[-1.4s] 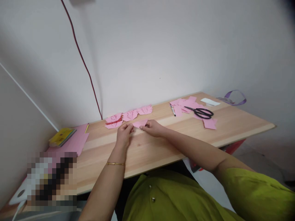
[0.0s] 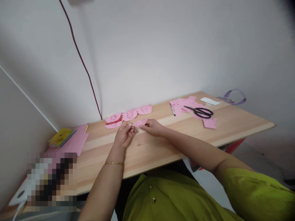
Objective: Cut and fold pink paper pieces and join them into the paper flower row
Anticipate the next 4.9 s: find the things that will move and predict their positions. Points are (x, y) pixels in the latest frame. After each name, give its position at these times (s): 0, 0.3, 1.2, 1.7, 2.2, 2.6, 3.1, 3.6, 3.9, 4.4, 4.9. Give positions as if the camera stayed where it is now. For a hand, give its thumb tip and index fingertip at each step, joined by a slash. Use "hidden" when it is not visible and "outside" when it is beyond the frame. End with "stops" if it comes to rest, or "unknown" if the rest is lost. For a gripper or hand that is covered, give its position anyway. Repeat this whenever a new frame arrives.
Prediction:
left hand: (132, 124)/(131, 126) (132, 123)/(131, 125) (135, 125)/(134, 129) (129, 122)/(129, 125) (138, 126)/(135, 130) (134, 125)/(132, 129) (134, 125)/(132, 128) (140, 128)/(140, 127) (140, 127)/(138, 127) (138, 127)/(136, 128) (133, 126)/(132, 128)

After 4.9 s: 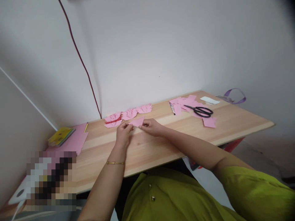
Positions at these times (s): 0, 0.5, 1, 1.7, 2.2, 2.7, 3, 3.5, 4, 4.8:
small folded pink paper piece: (137, 122) (138, 120) (138, 122) (137, 123) (136, 123) (137, 123) (140, 125) (143, 134) (138, 129) (133, 123)
left hand: (133, 125)/(132, 127) (129, 121)/(129, 124) (139, 126)/(136, 128) (138, 127)/(137, 127) (136, 126)/(135, 127) (137, 128)/(138, 127) (138, 129)/(138, 130) (140, 132)/(139, 134) (138, 128)/(139, 129) (135, 124)/(133, 121)
right hand: (140, 127)/(142, 130) (140, 125)/(142, 128) (139, 128)/(139, 129) (140, 125)/(141, 127) (141, 123)/(141, 122) (141, 125)/(141, 122) (142, 127)/(138, 118) (141, 131)/(141, 129) (141, 129)/(144, 129) (137, 130)/(139, 125)

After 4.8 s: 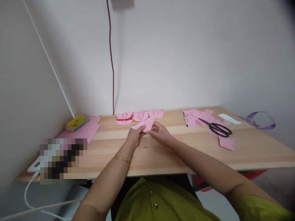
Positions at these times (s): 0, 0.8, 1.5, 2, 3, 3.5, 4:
left hand: (147, 126)/(145, 123) (148, 128)/(147, 124) (148, 126)/(150, 126) (149, 127)/(150, 126) (152, 131)/(152, 128) stops
right hand: (148, 132)/(150, 128) (150, 131)/(149, 131) (152, 127)/(154, 129) stops

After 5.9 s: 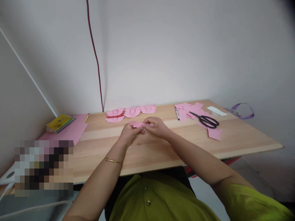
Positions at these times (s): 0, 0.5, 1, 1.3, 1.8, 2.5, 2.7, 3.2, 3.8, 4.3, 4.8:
left hand: (145, 127)/(144, 127) (145, 128)/(144, 126) (145, 127)/(144, 126) (146, 127)/(144, 127) (147, 129)/(145, 129) (144, 129)/(144, 131) (142, 128)/(145, 129) (154, 142)/(148, 132) (156, 144)/(148, 132) (153, 143)/(146, 131) (150, 143)/(142, 132)
right hand: (143, 126)/(143, 127) (144, 125)/(143, 125) (144, 125)/(143, 126) (144, 125)/(144, 127) (143, 124)/(144, 127) (145, 122)/(147, 124) (144, 122)/(145, 124) (143, 125)/(145, 126) (142, 124)/(144, 125) (147, 126)/(145, 128) (151, 129)/(148, 129)

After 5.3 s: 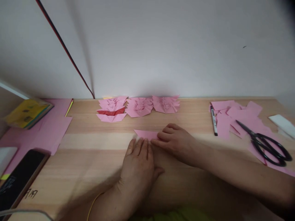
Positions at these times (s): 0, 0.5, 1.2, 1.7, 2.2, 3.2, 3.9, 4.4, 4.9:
small folded pink paper piece: (151, 135) (152, 137) (150, 137) (150, 136) (150, 136) (149, 137) (149, 136) (149, 137) (147, 140)
left hand: (161, 167)/(151, 145) (161, 167)/(151, 147) (161, 169)/(152, 146) (160, 169)/(152, 146) (160, 169)/(152, 144) (153, 165)/(146, 152) (152, 164)/(146, 153) (150, 158)/(145, 153) (143, 144)/(135, 144)
right hand: (161, 147)/(153, 143) (170, 146)/(163, 144) (158, 141)/(160, 135) (157, 139)/(160, 133) (159, 138)/(161, 131) (151, 142)/(154, 131) (162, 135)/(162, 128) (154, 140)/(154, 131) (159, 140)/(160, 139)

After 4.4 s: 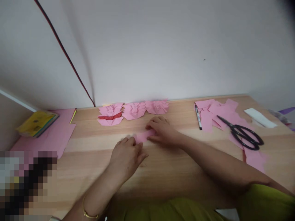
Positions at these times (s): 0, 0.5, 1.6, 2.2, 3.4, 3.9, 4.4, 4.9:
small folded pink paper piece: (144, 136) (142, 138) (146, 125) (145, 124) (145, 124) (145, 125) stops
left hand: (145, 153)/(141, 150) (138, 141)/(132, 142) (149, 127)/(149, 122) (144, 123)/(147, 121) (147, 127)/(143, 123) (148, 128)/(146, 124) stops
right hand: (149, 138)/(148, 130) (152, 138)/(153, 136) (152, 123)/(152, 118) (152, 125)/(151, 126) (150, 131)/(147, 130) (148, 129)/(147, 130) (148, 130)/(149, 130) (150, 128)/(149, 127)

